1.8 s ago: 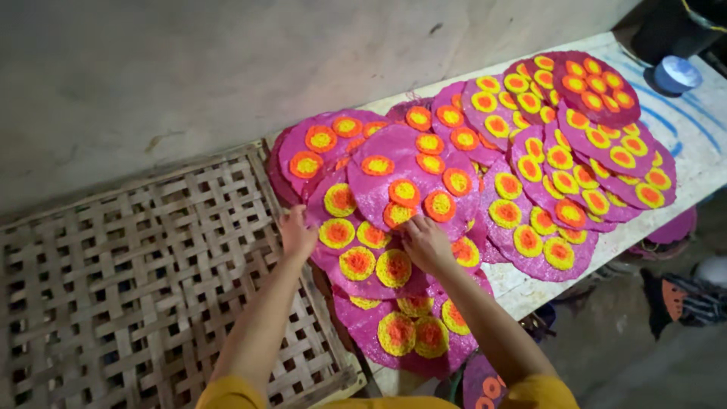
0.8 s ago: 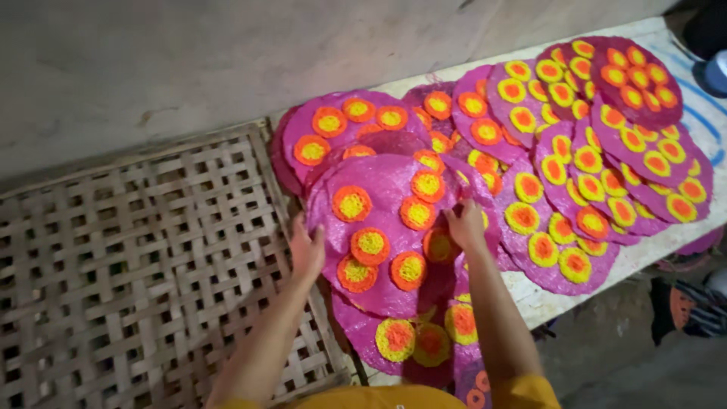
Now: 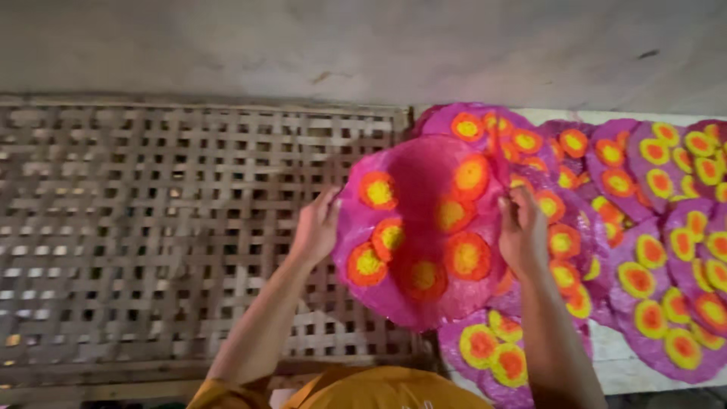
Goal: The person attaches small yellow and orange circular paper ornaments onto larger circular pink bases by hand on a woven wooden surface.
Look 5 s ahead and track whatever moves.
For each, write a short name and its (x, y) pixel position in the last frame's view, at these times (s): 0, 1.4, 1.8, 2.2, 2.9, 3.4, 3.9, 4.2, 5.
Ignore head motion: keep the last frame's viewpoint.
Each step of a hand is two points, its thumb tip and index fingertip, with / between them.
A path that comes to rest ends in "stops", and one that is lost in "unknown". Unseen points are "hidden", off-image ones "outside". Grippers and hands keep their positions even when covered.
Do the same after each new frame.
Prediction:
round pink plastic sheet: hidden (330, 247) (333, 249) (332, 244) (403, 263) (279, 238) (271, 235) stops
round pink plastic sheet: (420, 233) (474, 242) stops
yellow disc with orange center: hidden (361, 237) (366, 235) (353, 226) (423, 241) (310, 223) (304, 221) (313, 202) (349, 105)
yellow disc with orange center: hidden (329, 211) (332, 209) (317, 206) (394, 216) (288, 192) (283, 189) stops
yellow disc with orange center: hidden (383, 265) (387, 264) (381, 246) (448, 276) (325, 262) (312, 257) stops
yellow disc with orange center: hidden (293, 226) (298, 225) (289, 226) (361, 225) (253, 191) (239, 187) stops
yellow disc with orange center: (516, 223) (516, 223) (338, 254) (335, 250) (393, 265) (270, 241) (266, 234) stops
yellow disc with orange center: hidden (351, 286) (355, 286) (357, 275) (410, 305) (283, 284) (273, 277) stops
yellow disc with orange center: hidden (313, 279) (317, 280) (320, 280) (370, 295) (244, 272) stops
yellow disc with orange center: hidden (291, 258) (294, 259) (295, 260) (353, 258) (231, 227) (215, 219) stops
orange disc with yellow center: (453, 211) hidden (488, 225) stops
orange disc with yellow center: (469, 176) (508, 243) stops
orange disc with yellow center: (378, 190) (453, 207) stops
orange disc with yellow center: (467, 257) (518, 282) stops
left hand: (337, 204)/(339, 193) (272, 222)/(254, 205) (269, 250)/(260, 240) (261, 253)/(258, 246) (329, 245)/(332, 241) (193, 219)/(192, 206) (272, 234)/(284, 216) (296, 209)/(298, 190) (316, 118)/(317, 111)
right hand: (502, 198)/(508, 203) (452, 225)/(454, 212) (387, 200)/(387, 195) (355, 179)/(356, 177) (472, 247)/(471, 243) (361, 244)/(365, 234) (309, 240)/(302, 225) (320, 195)/(320, 196) (367, 111)/(369, 98)

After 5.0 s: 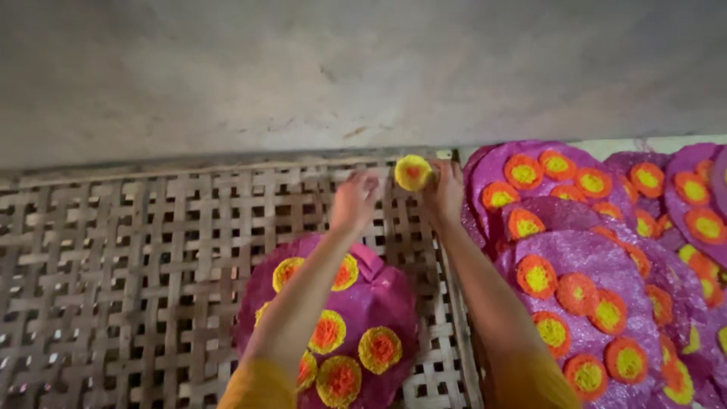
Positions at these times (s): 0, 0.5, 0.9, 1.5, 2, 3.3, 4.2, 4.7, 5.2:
yellow disc with orange center: (343, 272) (350, 266) (412, 221) (420, 199) (423, 200) (431, 210) stops
yellow disc with orange center: (379, 349) (379, 349) (379, 349) (379, 349) (379, 349) (431, 235) (437, 245) stops
yellow disc with orange center: (290, 274) (290, 274) (290, 274) (290, 274) (290, 274) (290, 274) (402, 263) (447, 277) (437, 307)
yellow disc with orange center: (326, 332) (326, 332) (326, 332) (326, 332) (326, 332) (326, 332) (326, 332) (326, 332) (355, 354)
left hand: (376, 189)/(374, 180) (348, 272)/(338, 259) (401, 219)/(400, 202) (406, 205)/(403, 186) (399, 223)/(401, 209) (356, 252)/(350, 237) (391, 265)/(388, 243) (435, 268)/(431, 254) (349, 349)/(338, 332)
right hand: (432, 176)/(434, 163) (347, 303)/(358, 271) (421, 224)/(422, 218) (430, 193)/(434, 183) (428, 217)/(433, 199) (432, 245)/(434, 227) (412, 266)/(410, 254) (452, 266)/(461, 253) (381, 357)/(378, 334)

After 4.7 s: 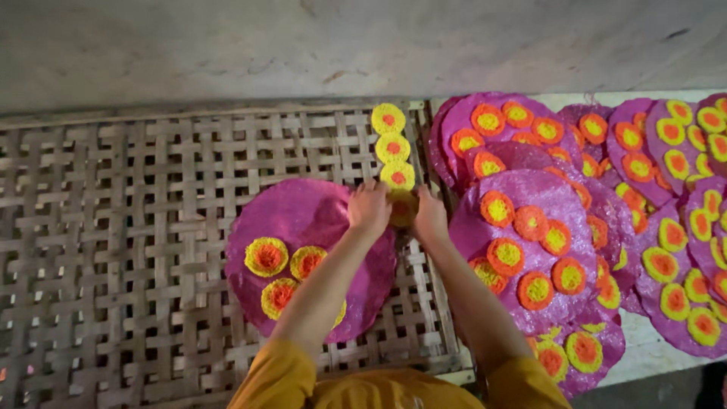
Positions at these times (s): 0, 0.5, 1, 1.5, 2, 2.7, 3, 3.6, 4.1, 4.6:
yellow disc with orange center: (308, 262) (314, 277) (382, 275) (395, 257) (382, 268) stops
yellow disc with orange center: (336, 311) (336, 311) (336, 311) (336, 311) (324, 331) (399, 289) (396, 287) (407, 291) stops
yellow disc with orange center: (281, 298) (281, 298) (281, 298) (281, 298) (281, 298) (281, 298) (281, 298) (288, 343) (386, 321) (404, 311)
left hand: (391, 204)/(387, 192) (310, 275)/(300, 261) (373, 269)/(368, 247) (386, 256)/(382, 238) (324, 328)/(319, 309) (387, 287)/(384, 269) (385, 281)/(382, 271) (275, 354)/(275, 335) (371, 324)/(363, 297) (382, 307)/(383, 295)
right hand: (407, 203)/(416, 191) (339, 280)/(337, 260) (396, 267)/(385, 254) (408, 249)/(413, 230) (345, 309)/(339, 292) (415, 286)/(408, 275) (410, 281)/(409, 263) (316, 334)/(312, 317) (400, 318)/(393, 303) (416, 316)/(414, 285)

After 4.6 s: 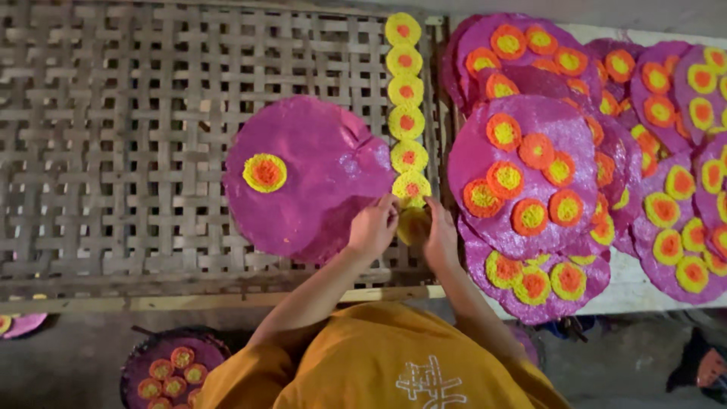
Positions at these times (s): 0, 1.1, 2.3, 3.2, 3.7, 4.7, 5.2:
round pink plastic sheet: (309, 180) (309, 180) (348, 193) (339, 149) (141, 102) (83, 216) outside
yellow disc with orange center: (413, 224) (441, 236) stops
yellow disc with orange center: (265, 173) (393, 244) (444, 269) stops
left hand: (394, 216)/(395, 205) (385, 257)/(377, 226) (285, 155)/(261, 140) (277, 198)/(255, 184) (109, 179)/(106, 165) outside outside
right hand: (426, 227)/(427, 196) (410, 242)/(404, 234) (419, 169)/(424, 156) (370, 118)/(374, 114) (226, 73)/(214, 37) (106, 134)/(110, 128) (205, 213)/(186, 196)

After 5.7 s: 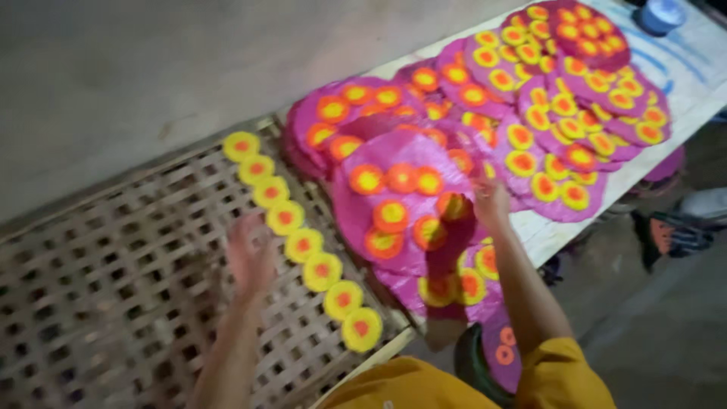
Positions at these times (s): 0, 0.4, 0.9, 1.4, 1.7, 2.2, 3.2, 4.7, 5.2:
round pink plastic sheet: (403, 202) (423, 183) (434, 160) (248, 280) (136, 398) (127, 375) stops
orange disc with yellow center: (401, 178) (401, 178) (417, 143) (236, 247) (122, 363) (122, 355) (193, 168) (184, 158) (184, 158)
orange disc with yellow center: (427, 182) (427, 182) (447, 142) (273, 231) (165, 341) hidden hidden (195, 220) (208, 187)
orange disc with yellow center: (366, 180) (366, 180) (372, 155) (184, 272) (74, 392) (66, 390) stops
orange disc with yellow center: (452, 208) (452, 208) (473, 169) (315, 251) (211, 352) stops
left hand: (262, 234)/(249, 222) (369, 182)/(354, 175) (365, 173)/(356, 168) (166, 310)/(142, 296) outside (114, 368)/(96, 353) (178, 164)/(174, 162) (174, 221)/(172, 214) (189, 188)/(182, 181)
right hand: (476, 187)/(474, 180) (470, 166)/(476, 161) (480, 135)/(483, 132) (306, 207)/(308, 198) (201, 312)/(203, 301) (148, 353)/(142, 337) (203, 160)/(203, 153) (206, 210)/(207, 203) (216, 175)/(219, 167)

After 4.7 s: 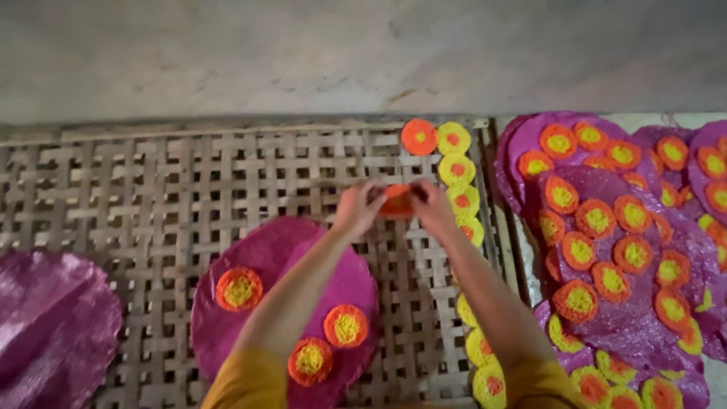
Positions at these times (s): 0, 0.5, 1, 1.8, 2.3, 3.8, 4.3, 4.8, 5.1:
round pink plastic sheet: (286, 312) (286, 312) (286, 312) (332, 317) (321, 302) stops
orange disc with yellow center: (396, 201) (419, 175) (431, 168) stops
orange disc with yellow center: (239, 290) (239, 290) (266, 291) (320, 292) (310, 291) (443, 195) stops
orange disc with yellow center: (345, 326) (345, 326) (345, 326) (345, 326) (345, 326) (345, 326) (386, 328) (440, 247) (440, 230)
left hand: (385, 195)/(383, 187) (407, 169)/(404, 159) (257, 291)/(267, 266) (325, 290)/(314, 277) (291, 271)/(257, 237) (409, 241)/(411, 224) (383, 335)/(383, 320) (430, 246)/(425, 228) (431, 229)/(431, 213)
right hand: (408, 196)/(409, 189) (429, 166)/(435, 159) (310, 293)/(300, 278) (330, 276)/(319, 278) (320, 289)/(325, 277) (436, 215)/(433, 204) (400, 303)/(393, 286) (454, 245)/(442, 237) (446, 231)/(449, 220)

